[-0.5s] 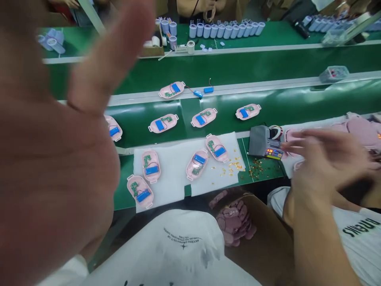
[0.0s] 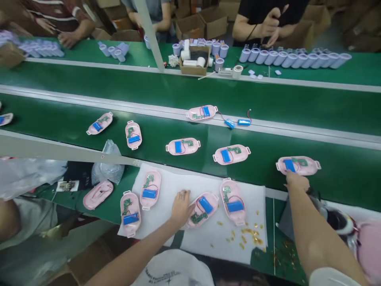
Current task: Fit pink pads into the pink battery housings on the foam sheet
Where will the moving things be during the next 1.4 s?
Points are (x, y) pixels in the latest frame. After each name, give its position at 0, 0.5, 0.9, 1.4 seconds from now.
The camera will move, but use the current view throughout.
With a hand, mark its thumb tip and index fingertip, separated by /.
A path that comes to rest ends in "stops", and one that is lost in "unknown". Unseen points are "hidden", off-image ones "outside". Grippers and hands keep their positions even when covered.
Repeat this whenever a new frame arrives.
pink housing with blue battery: (298, 165) (264, 184) (189, 204) (191, 202)
pink housing with blue battery: (202, 209) (184, 201) (166, 198) (172, 198)
pink housing with blue battery: (232, 154) (232, 154) (232, 154) (238, 149)
left hand: (191, 204)/(191, 193) (175, 201)/(177, 202) (166, 176)/(165, 171) (190, 144)/(186, 139)
right hand: (284, 164)/(288, 166) (255, 198)/(259, 194) (200, 211)/(198, 209) (260, 154)/(259, 153)

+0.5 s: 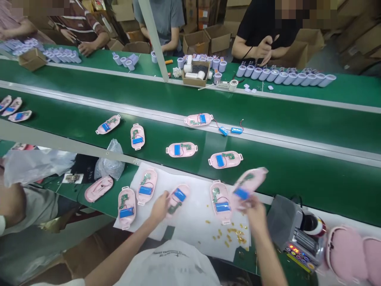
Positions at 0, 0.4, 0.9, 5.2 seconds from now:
pink housing with blue battery: (248, 187) (180, 201) (177, 199) (177, 199)
pink housing with blue battery: (177, 199) (159, 194) (159, 190) (159, 190)
pink housing with blue battery: (182, 149) (182, 149) (186, 146) (197, 205)
pink housing with blue battery: (226, 160) (226, 160) (231, 156) (214, 204)
left hand: (169, 198)/(170, 199) (162, 175)/(162, 170) (186, 147)/(183, 143) unknown
right hand: (240, 199)/(245, 196) (191, 209)/(189, 207) (249, 160)/(248, 160) unknown

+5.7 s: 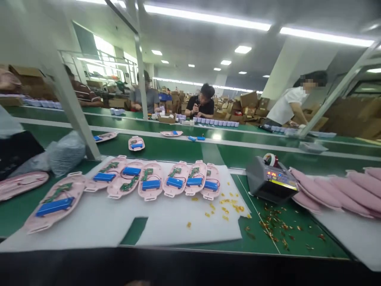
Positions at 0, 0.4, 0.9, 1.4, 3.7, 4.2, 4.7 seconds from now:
pink housing with blue battery: (176, 179) (174, 179) (155, 200) (154, 230) (157, 226) stops
pink oval pad cover with wires: hidden hidden (189, 205) (168, 205) hidden (158, 200) (165, 199)

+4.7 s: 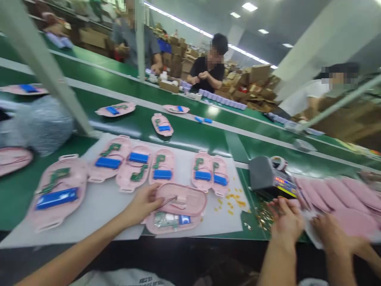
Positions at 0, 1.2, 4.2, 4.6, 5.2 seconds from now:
pink housing with blue battery: (173, 221) (173, 221) (189, 232) (189, 228) (161, 229)
pink oval pad cover with wires: (180, 199) (183, 199) (221, 145) stops
left hand: (165, 201)/(164, 192) (161, 203)/(165, 193) (178, 210)/(172, 206) (180, 207)/(171, 203) (156, 202)/(162, 204)
right hand: (284, 192)/(281, 195) (169, 190)/(174, 192) unknown

